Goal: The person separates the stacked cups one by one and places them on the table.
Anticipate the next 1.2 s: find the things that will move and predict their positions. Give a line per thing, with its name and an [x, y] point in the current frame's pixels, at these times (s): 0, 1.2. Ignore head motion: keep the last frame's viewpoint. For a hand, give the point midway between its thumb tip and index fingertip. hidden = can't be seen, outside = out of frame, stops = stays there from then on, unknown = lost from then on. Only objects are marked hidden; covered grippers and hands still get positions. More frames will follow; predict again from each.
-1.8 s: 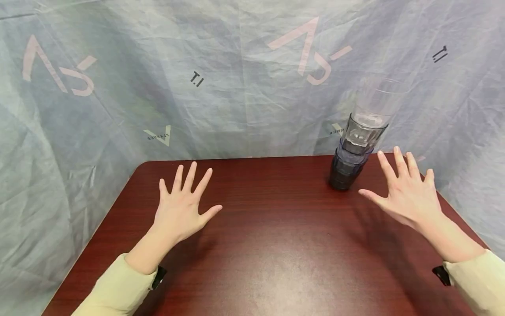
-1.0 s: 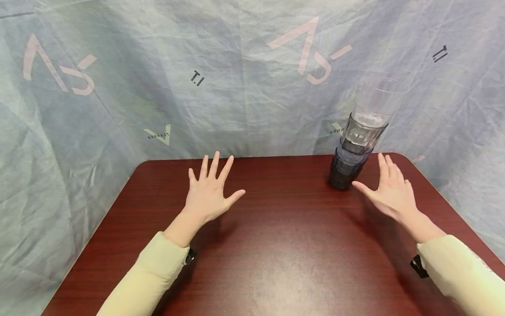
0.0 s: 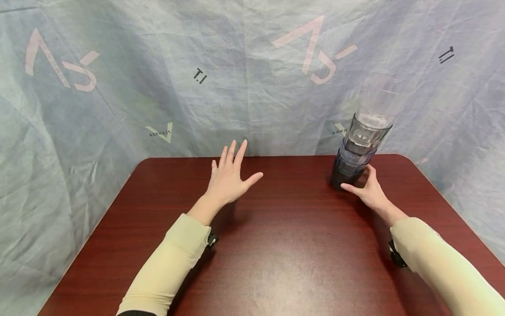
left hand: [255, 156] [336, 94]

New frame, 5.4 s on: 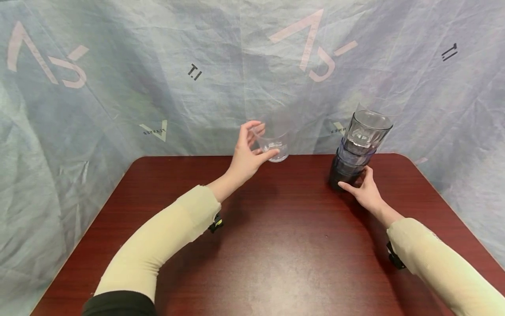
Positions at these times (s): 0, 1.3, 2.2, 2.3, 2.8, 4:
clear plastic cup: [271, 140] [211, 171] stops
left hand: [270, 136] [208, 169] [207, 172] [207, 170] [220, 145] [322, 108]

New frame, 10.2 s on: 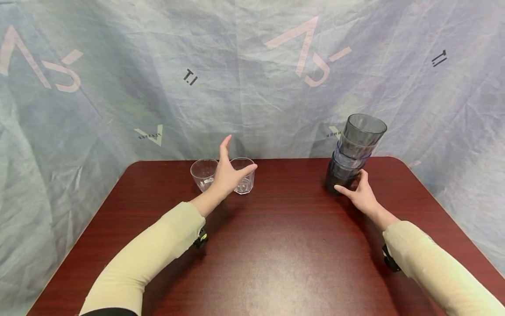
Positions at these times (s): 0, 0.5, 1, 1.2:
left hand: [244, 149] [289, 129] [336, 115] [342, 114]

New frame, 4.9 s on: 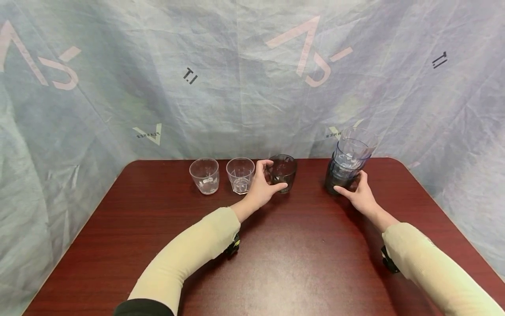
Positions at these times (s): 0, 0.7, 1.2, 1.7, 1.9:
left hand: [280, 173] [277, 175] [278, 170] [288, 143] [301, 132]

